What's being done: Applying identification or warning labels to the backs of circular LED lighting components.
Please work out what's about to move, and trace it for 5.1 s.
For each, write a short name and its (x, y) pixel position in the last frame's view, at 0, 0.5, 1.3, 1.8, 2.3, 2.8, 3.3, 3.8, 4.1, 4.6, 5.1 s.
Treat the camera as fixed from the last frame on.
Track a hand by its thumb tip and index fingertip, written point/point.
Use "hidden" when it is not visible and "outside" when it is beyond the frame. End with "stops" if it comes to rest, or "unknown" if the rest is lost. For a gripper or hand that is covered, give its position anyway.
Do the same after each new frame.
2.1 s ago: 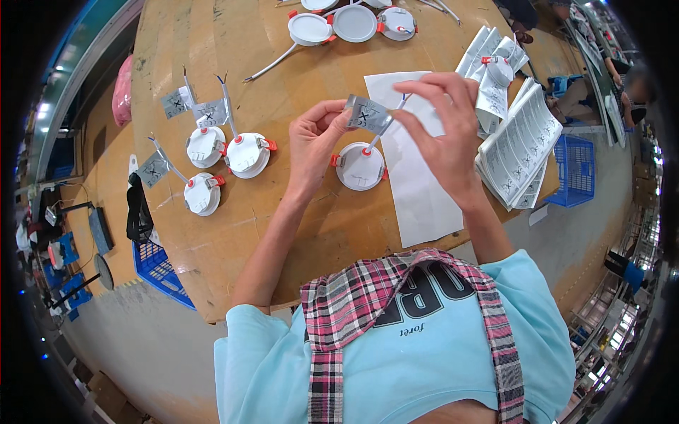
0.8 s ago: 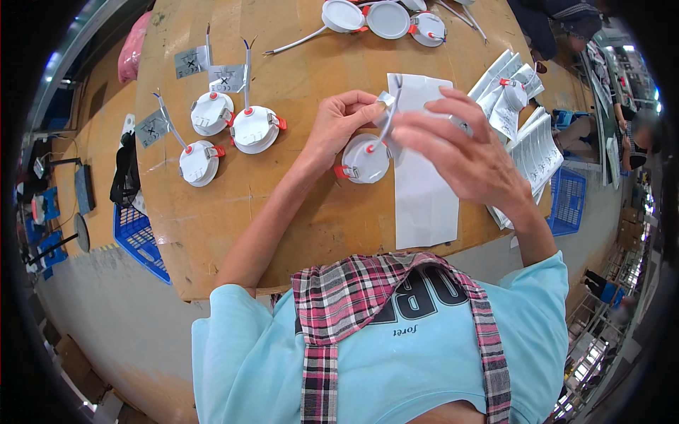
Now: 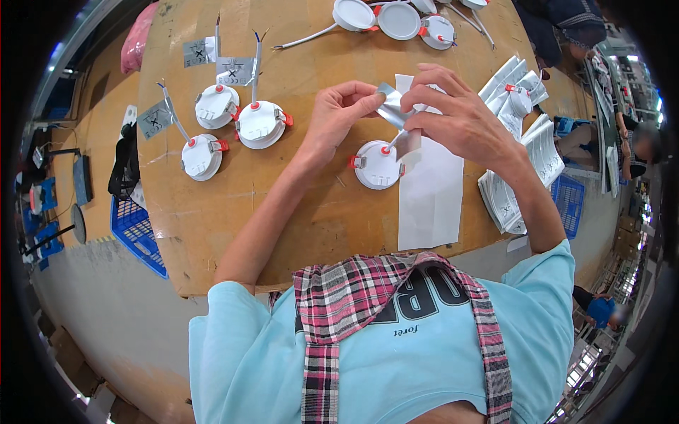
white round LED downlight with red clips and cable: (377, 165) (370, 167) (379, 179) (380, 191) (355, 202) (367, 181) stops
silver printed warning label: (398, 112) (391, 109) (391, 137) (397, 163) (366, 130) (402, 147) (398, 154) (400, 145) (396, 137) stops
left hand: (379, 97)/(383, 99) (384, 99)/(386, 99) (367, 112)/(382, 99) (393, 176)/(396, 164) (366, 160)/(379, 162) (369, 147)/(373, 146) (357, 151)/(343, 107) (388, 137)/(386, 134) (385, 127)/(383, 126) stops
right hand: (418, 132)/(420, 125) (407, 119)/(410, 112) (424, 156)/(424, 152) (417, 154)/(418, 146) (484, 82)/(476, 38) (400, 144)/(410, 138) (405, 155)/(411, 153) (413, 156)/(418, 138) (410, 145)/(415, 124) (408, 141)/(409, 126) (409, 139)/(409, 126)

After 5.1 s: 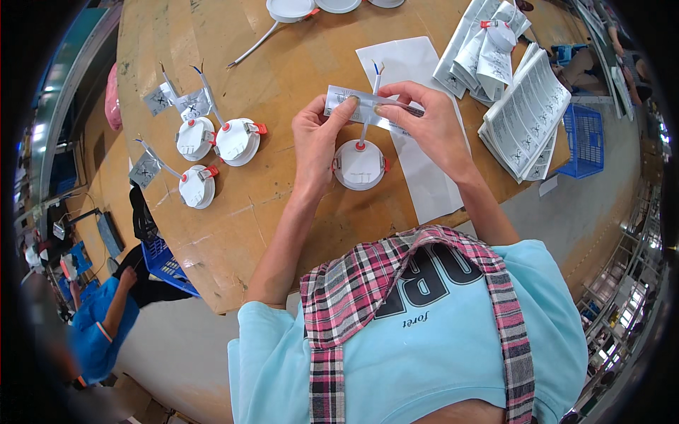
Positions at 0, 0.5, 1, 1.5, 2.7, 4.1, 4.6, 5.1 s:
white round LED downlight with red clips and cable: (359, 164) (359, 165) (357, 168) (368, 159) (371, 170) (377, 158) stops
silver printed warning label: (367, 110) (370, 112) (370, 113) (356, 103) (371, 138) (374, 98) stops
left hand: (351, 102)/(355, 101) (352, 102)/(357, 100) (351, 104)/(358, 105) (357, 102)/(365, 100) (388, 113)/(403, 97) (358, 93)/(363, 89) stops
right hand: (383, 110)/(382, 96) (385, 112)/(383, 102) (385, 112)/(381, 104) (374, 116)/(382, 92) (390, 139)/(396, 123) (398, 100)/(399, 93) (400, 95)/(399, 93) (399, 93)/(400, 92)

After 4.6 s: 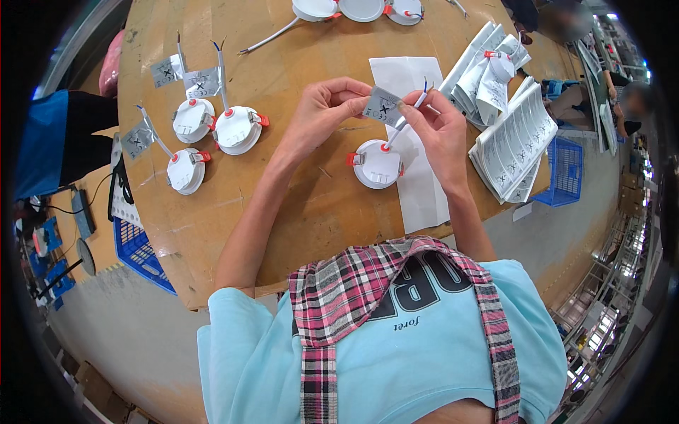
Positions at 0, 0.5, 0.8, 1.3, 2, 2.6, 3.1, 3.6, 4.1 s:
white round LED downlight with red clips and cable: (377, 164) (380, 164) (381, 164) (381, 166) (380, 164) (370, 172) (371, 172) (374, 144) (343, 167)
silver printed warning label: (383, 107) (383, 108) (381, 109) (383, 108) (383, 118) (394, 132) (396, 133) (393, 126) (378, 134)
left hand: (366, 100)/(370, 97) (368, 102)/(373, 98) (368, 102)/(374, 96) (367, 103)/(370, 93) (370, 105)/(375, 93) (381, 116)/(385, 92) (375, 107)/(381, 93) (379, 129)/(369, 122) (346, 131)/(336, 128)
right hand: (405, 108)/(404, 106) (404, 106)/(405, 105) (404, 107)/(404, 106) (405, 107)/(404, 107) (400, 124)/(403, 119) (404, 121)/(392, 95) (408, 125)/(406, 117) (411, 122)/(416, 118) (416, 129)/(421, 127)

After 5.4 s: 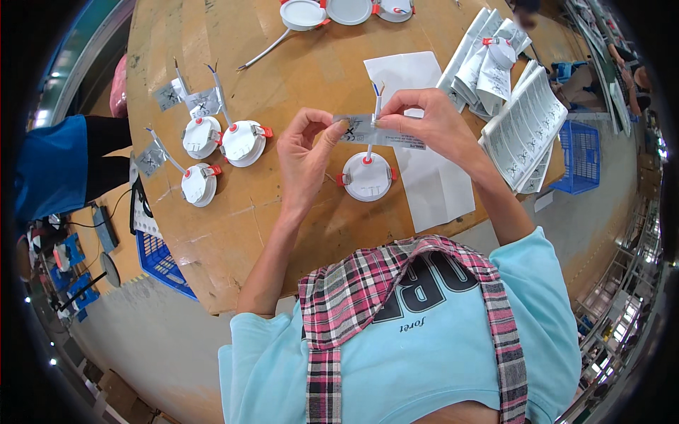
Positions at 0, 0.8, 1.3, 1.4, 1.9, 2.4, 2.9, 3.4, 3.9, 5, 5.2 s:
silver printed warning label: (377, 131) (380, 132) (391, 146) (383, 144) (379, 132) (372, 121) (374, 119) (375, 124) (378, 127) (389, 123) (386, 120)
left hand: (341, 125)/(336, 124) (372, 154)/(362, 142) (324, 136)/(320, 104) (354, 143)/(334, 105) (366, 124)/(363, 119) (359, 110)/(357, 109) (361, 108)/(361, 108) (363, 112)/(366, 111) (371, 116)/(374, 116) (380, 163)/(375, 151) (385, 166)/(377, 157)
right hand: (386, 120)/(386, 114) (390, 124)/(393, 127) (397, 133)/(401, 127) (396, 132)/(400, 126) (396, 128)/(394, 112) (388, 119)/(388, 107) (389, 119)/(389, 107) (391, 124)/(391, 118) (387, 131)/(396, 124) (392, 122)/(403, 116) (391, 121)/(405, 115)

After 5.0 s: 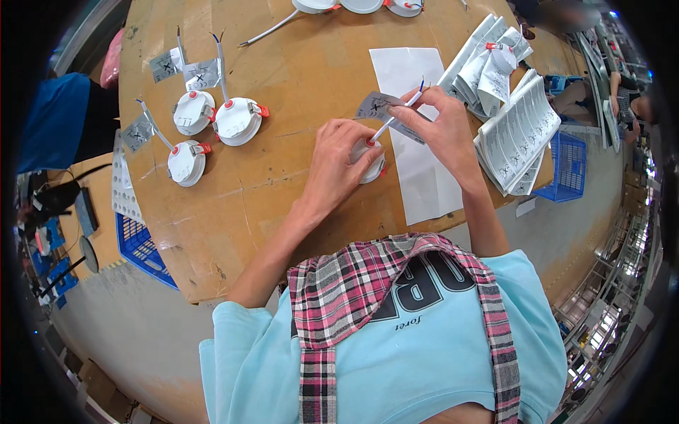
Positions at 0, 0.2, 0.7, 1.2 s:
silver printed warning label: (390, 113) (388, 111) (378, 115) (392, 129)
left hand: (377, 153)/(373, 140) (382, 157)/(375, 147) (388, 129)/(381, 128) (381, 96)/(397, 98)
right hand: (394, 112)/(404, 108) (394, 112)/(406, 107) (390, 117)/(394, 110) (397, 130)/(400, 119)

